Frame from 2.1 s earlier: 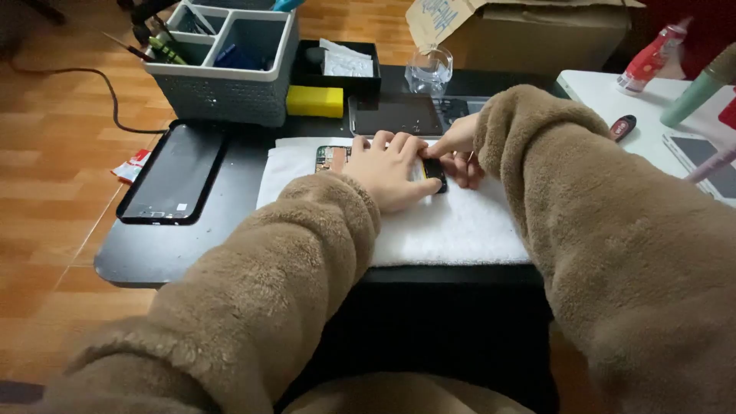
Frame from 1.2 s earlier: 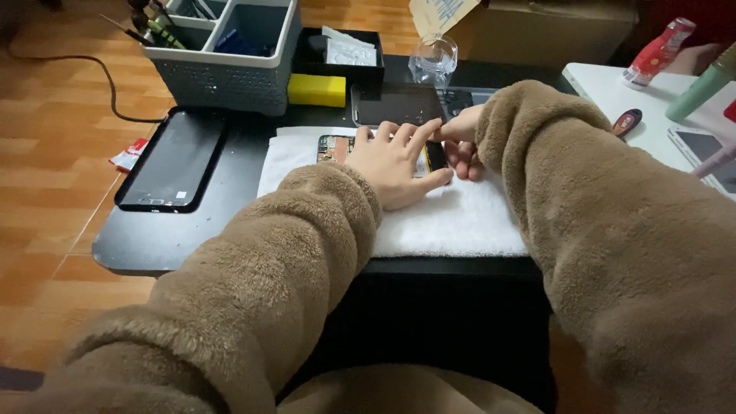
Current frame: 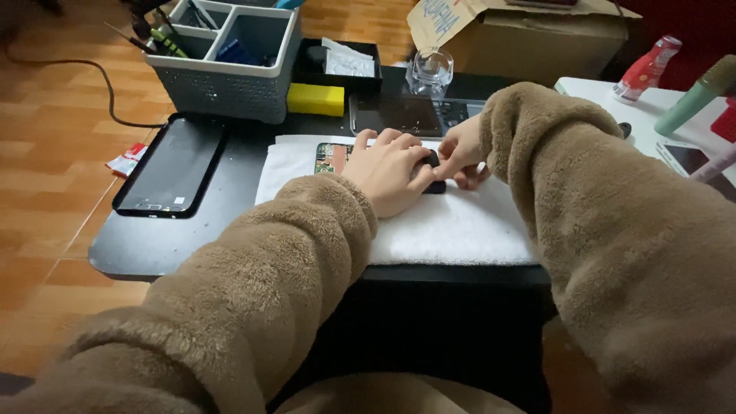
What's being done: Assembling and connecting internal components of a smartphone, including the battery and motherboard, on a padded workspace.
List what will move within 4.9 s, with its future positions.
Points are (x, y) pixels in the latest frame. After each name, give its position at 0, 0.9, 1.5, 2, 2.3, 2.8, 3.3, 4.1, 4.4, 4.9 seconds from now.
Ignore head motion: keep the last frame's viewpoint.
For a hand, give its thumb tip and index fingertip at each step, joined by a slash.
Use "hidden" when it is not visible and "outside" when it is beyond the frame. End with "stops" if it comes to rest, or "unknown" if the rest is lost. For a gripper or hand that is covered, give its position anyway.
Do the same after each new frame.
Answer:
thin metal tweezers: hidden hidden hidden hidden hidden hidden (509, 163) (464, 138) (445, 138) (445, 138)
left hand: (431, 169)/(428, 159) (417, 164)/(419, 160) (420, 165)/(425, 155) (425, 164)/(424, 155) (434, 161)/(424, 157) (436, 165)/(425, 170) (437, 167)/(428, 173) (441, 185)/(430, 186) (435, 180)/(435, 157) (439, 183)/(442, 155)
right hand: (433, 185)/(450, 182) (435, 196)/(451, 184) (433, 184)/(448, 184) (440, 176)/(450, 179) (439, 172)/(449, 182) (438, 169)/(443, 181) (516, 161)/(523, 153) (485, 119)/(469, 134) (469, 133)/(463, 122) (449, 133)/(463, 133)

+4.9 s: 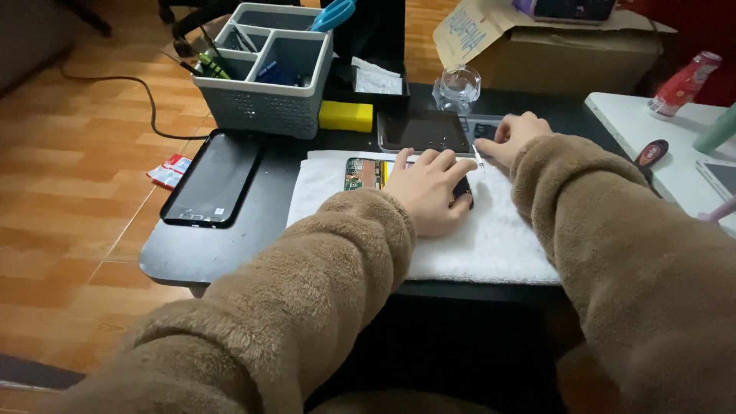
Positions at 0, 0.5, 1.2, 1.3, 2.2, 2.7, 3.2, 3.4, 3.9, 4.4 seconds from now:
black plastic motherboard cover: (486, 132) (494, 134) (504, 102) (460, 96) (351, 165) (356, 177) (346, 171) (348, 166) (354, 171) (364, 179)
left hand: (469, 197)/(471, 169) (470, 194)/(469, 175) (358, 130)/(366, 123) (363, 129)/(373, 131) (346, 157)/(329, 149) (346, 176)/(344, 173) (356, 155)/(364, 153) (367, 140)/(366, 123) (370, 188)/(353, 148) (363, 200)/(370, 137)
right hand: (478, 147)/(492, 148) (483, 149)/(493, 139) (496, 117)/(501, 103) (457, 108)/(450, 97) (395, 162)/(379, 135) (395, 161)/(381, 154) (364, 155)/(368, 154) (363, 172)/(377, 180) (385, 159)/(389, 168) (392, 150)/(393, 166)

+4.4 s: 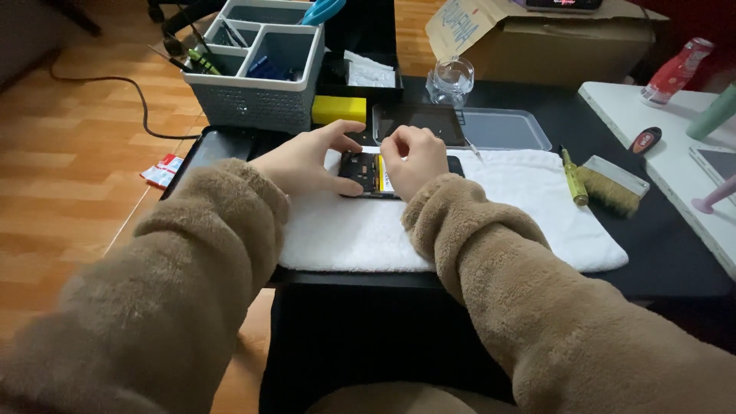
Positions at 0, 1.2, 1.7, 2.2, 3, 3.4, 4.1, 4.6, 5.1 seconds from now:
left hand: (359, 194)/(364, 130) (363, 195)/(369, 154) (348, 184)/(352, 144) (351, 187)/(359, 152) (352, 195)/(362, 158) (359, 194)/(369, 153) (358, 196)/(352, 157) (352, 191)/(354, 160) (347, 189)/(344, 159)
right hand: (386, 144)/(388, 160) (385, 146)/(379, 151) (363, 166)/(362, 158) (359, 172)/(361, 160) (362, 188)/(365, 158) (365, 189)/(367, 157) (363, 197)/(362, 155) (369, 194)/(364, 152) (380, 186)/(364, 151)

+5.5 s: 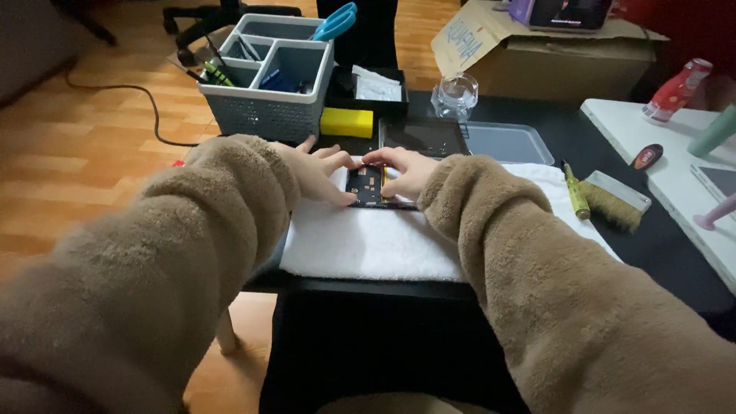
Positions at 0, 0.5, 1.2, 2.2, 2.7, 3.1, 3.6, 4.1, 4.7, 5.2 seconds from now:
left hand: (356, 204)/(353, 169) (360, 204)/(354, 170) (372, 187)/(356, 170) (384, 190)/(376, 173) (379, 191)/(375, 176) (335, 161)/(345, 139) (358, 177)/(354, 159) (359, 177)/(356, 173) (359, 193)/(351, 172) (356, 201)/(355, 170)
right hand: (387, 198)/(365, 164) (386, 173)/(367, 165) (375, 166)/(367, 153) (387, 165)/(380, 145) (387, 165)/(377, 146) (395, 169)/(380, 144) (387, 170)/(373, 163) (382, 174)/(371, 172) (385, 198)/(372, 174) (377, 198)/(371, 172)

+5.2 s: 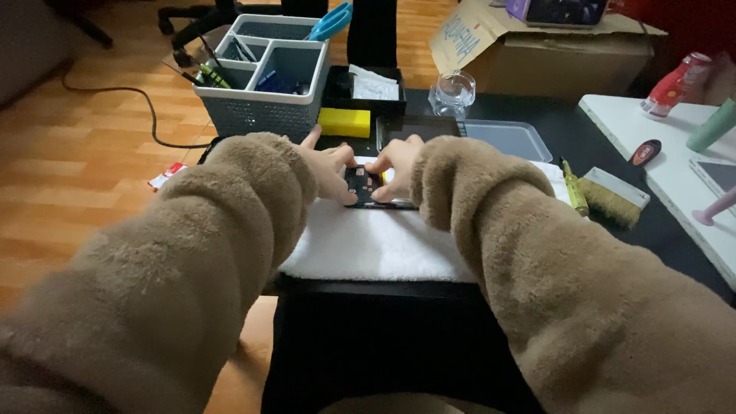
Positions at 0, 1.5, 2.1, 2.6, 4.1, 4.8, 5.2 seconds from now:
left hand: (354, 203)/(353, 171) (322, 208)/(319, 186) (316, 226)/(315, 206) (313, 234)/(315, 216) (374, 195)/(372, 155) (369, 195)/(372, 153) (360, 199)/(377, 154)
right hand: (375, 199)/(369, 172) (374, 192)/(373, 179) (373, 195)/(373, 182) (391, 187)/(383, 185) (375, 193)/(370, 178) (374, 190)/(372, 180) (364, 192)/(372, 178)

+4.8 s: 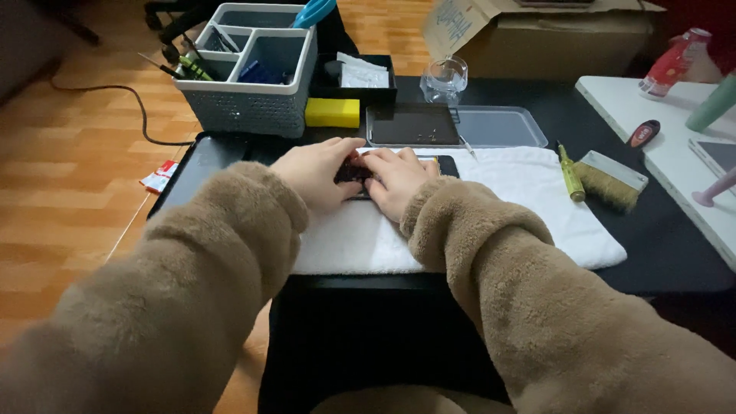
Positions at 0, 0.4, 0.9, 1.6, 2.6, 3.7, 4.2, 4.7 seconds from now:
left hand: (360, 187)/(362, 142) (351, 191)/(367, 143) (345, 184)/(348, 138) (345, 192)/(353, 137) (333, 189)/(355, 140) stops
right hand: (366, 181)/(364, 171) (356, 184)/(364, 168) (356, 188)/(361, 166) (365, 180)/(356, 150) (356, 193)/(355, 166) (354, 190)/(377, 176) (358, 194)/(371, 179) (357, 190)/(358, 174)

